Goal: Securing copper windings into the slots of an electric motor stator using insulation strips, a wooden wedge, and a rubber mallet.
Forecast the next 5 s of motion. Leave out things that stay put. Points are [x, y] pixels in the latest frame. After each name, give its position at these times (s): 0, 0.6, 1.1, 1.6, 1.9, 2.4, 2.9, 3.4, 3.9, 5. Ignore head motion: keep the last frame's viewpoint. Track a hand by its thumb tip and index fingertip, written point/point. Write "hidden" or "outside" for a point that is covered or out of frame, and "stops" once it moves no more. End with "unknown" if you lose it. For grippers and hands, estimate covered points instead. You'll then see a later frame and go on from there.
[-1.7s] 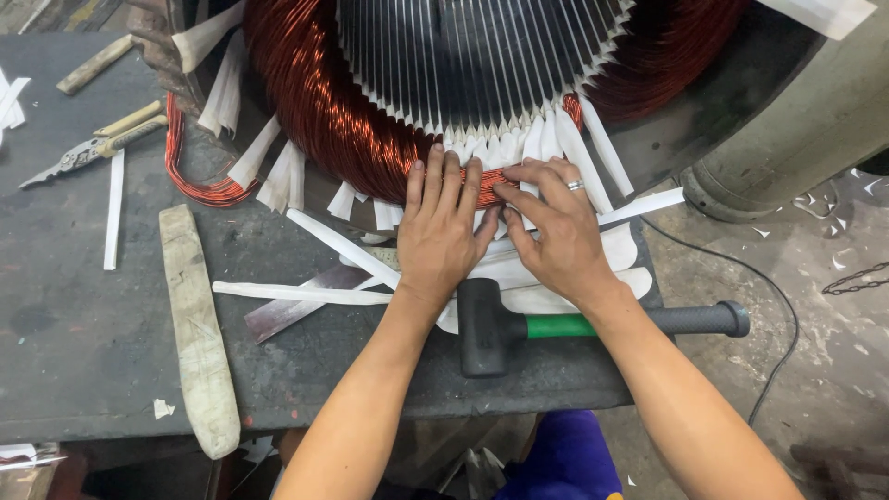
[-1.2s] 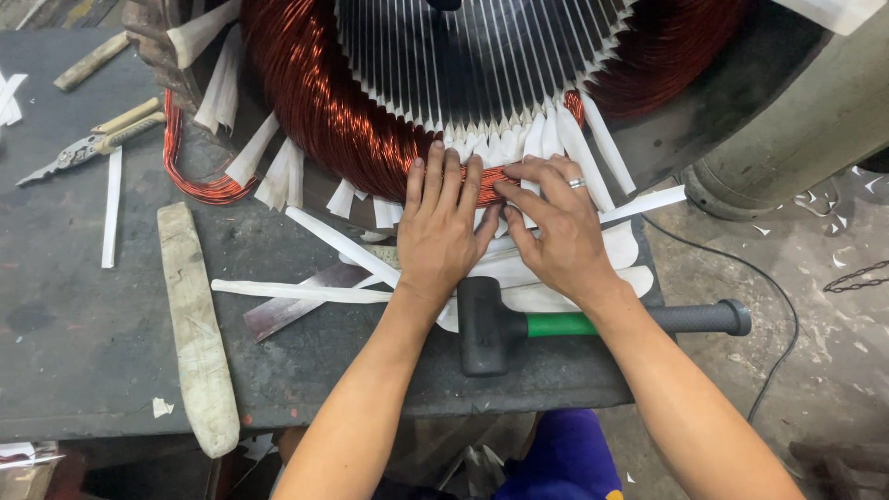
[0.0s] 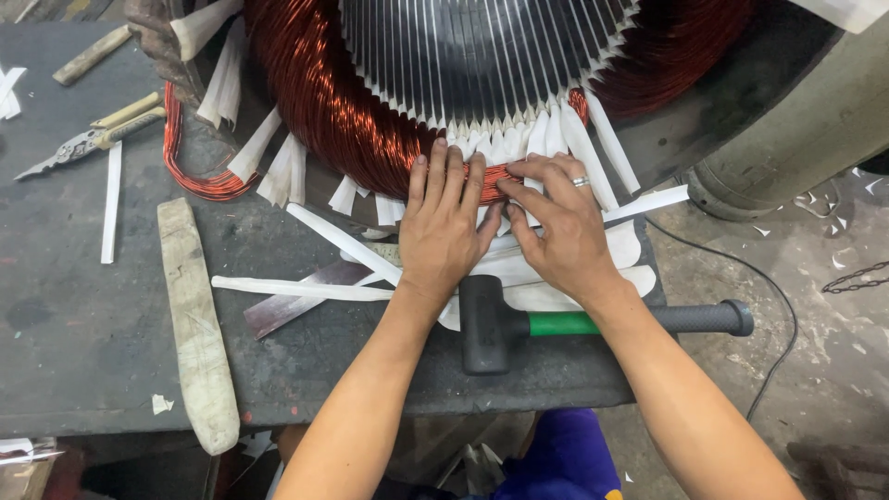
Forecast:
rubber mallet with green and black handle: [558, 322] [558, 322] [558, 322] [558, 322] [558, 322] [560, 328] [578, 327] [613, 207] [530, 138] [555, 99]
flat metal blade with blue spots: [304, 297] [304, 297] [304, 297] [304, 297] [304, 297] [306, 304] [303, 319] [450, 154] [448, 147] [476, 148]
left hand: [499, 201]/[478, 154] [499, 201]/[478, 154] [499, 202]/[478, 155] [504, 205]/[474, 149] [504, 211]/[476, 150] [309, 352]/[288, 313] [246, 341]/[241, 349] [429, 248]/[435, 224] [466, 193]/[445, 168] [478, 226]/[456, 186]
right hand: [510, 202]/[496, 184] [509, 202]/[496, 183] [511, 204]/[496, 183] [510, 204]/[497, 183] [511, 204]/[500, 183] [554, 357]/[542, 310] [573, 346]/[573, 352] [609, 228]/[590, 225] [525, 149]/[513, 89] [542, 111]/[544, 47]

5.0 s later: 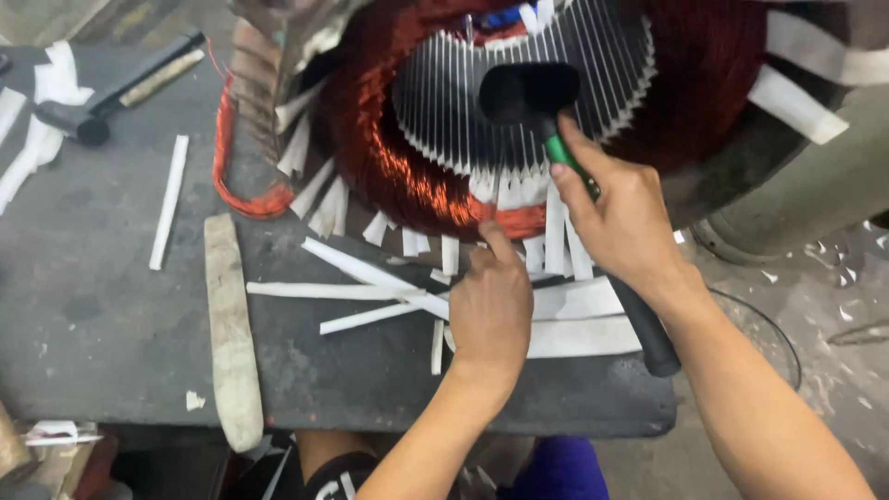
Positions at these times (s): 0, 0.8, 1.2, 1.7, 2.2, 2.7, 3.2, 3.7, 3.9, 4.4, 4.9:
rubber mallet with green and black handle: [569, 164] [536, 199] [637, 381] [581, 355] [572, 350] stops
flat metal blade with blue spots: [496, 192] [480, 186] [409, 352] [333, 314] stops
left hand: [494, 262]/[477, 225] [482, 237]/[471, 213] [382, 398]/[373, 393] [465, 285]/[462, 246] [521, 266]/[490, 196] [515, 245]/[490, 198] [518, 245]/[490, 199] [511, 262]/[490, 201] [505, 258]/[490, 205] [484, 256]/[490, 203] [415, 286]/[412, 280]
right hand: [558, 173]/[563, 120] [530, 209]/[520, 171] [608, 389]/[600, 343] [544, 329]/[535, 306] [540, 313]/[541, 312] [544, 313]/[544, 311] [526, 333]/[519, 325] [592, 305]/[579, 294] [588, 300]/[585, 292] [583, 301]/[581, 299] [599, 296]/[598, 276]

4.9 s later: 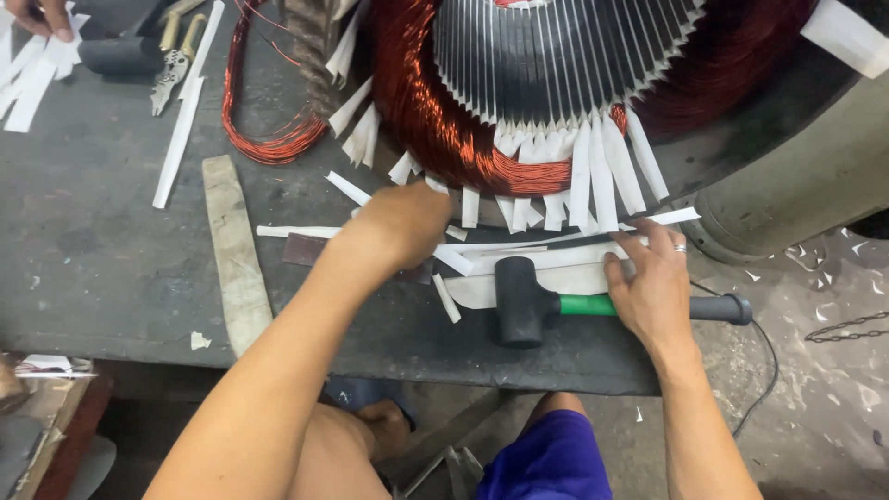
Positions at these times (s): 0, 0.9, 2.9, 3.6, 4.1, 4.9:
long white insulation strip: [576, 235] [588, 250] hidden [688, 245] [665, 202] [610, 194]
narrow white insulation strip: [322, 232] [347, 261] [306, 235] stops
left hand: [432, 236]/[428, 231] [455, 258]/[457, 251] [796, 283]/[799, 309] [653, 208]/[657, 179] [635, 171]/[648, 170] [589, 177]/[596, 174]
right hand: [614, 256]/[613, 236] [601, 257]/[595, 251] unknown

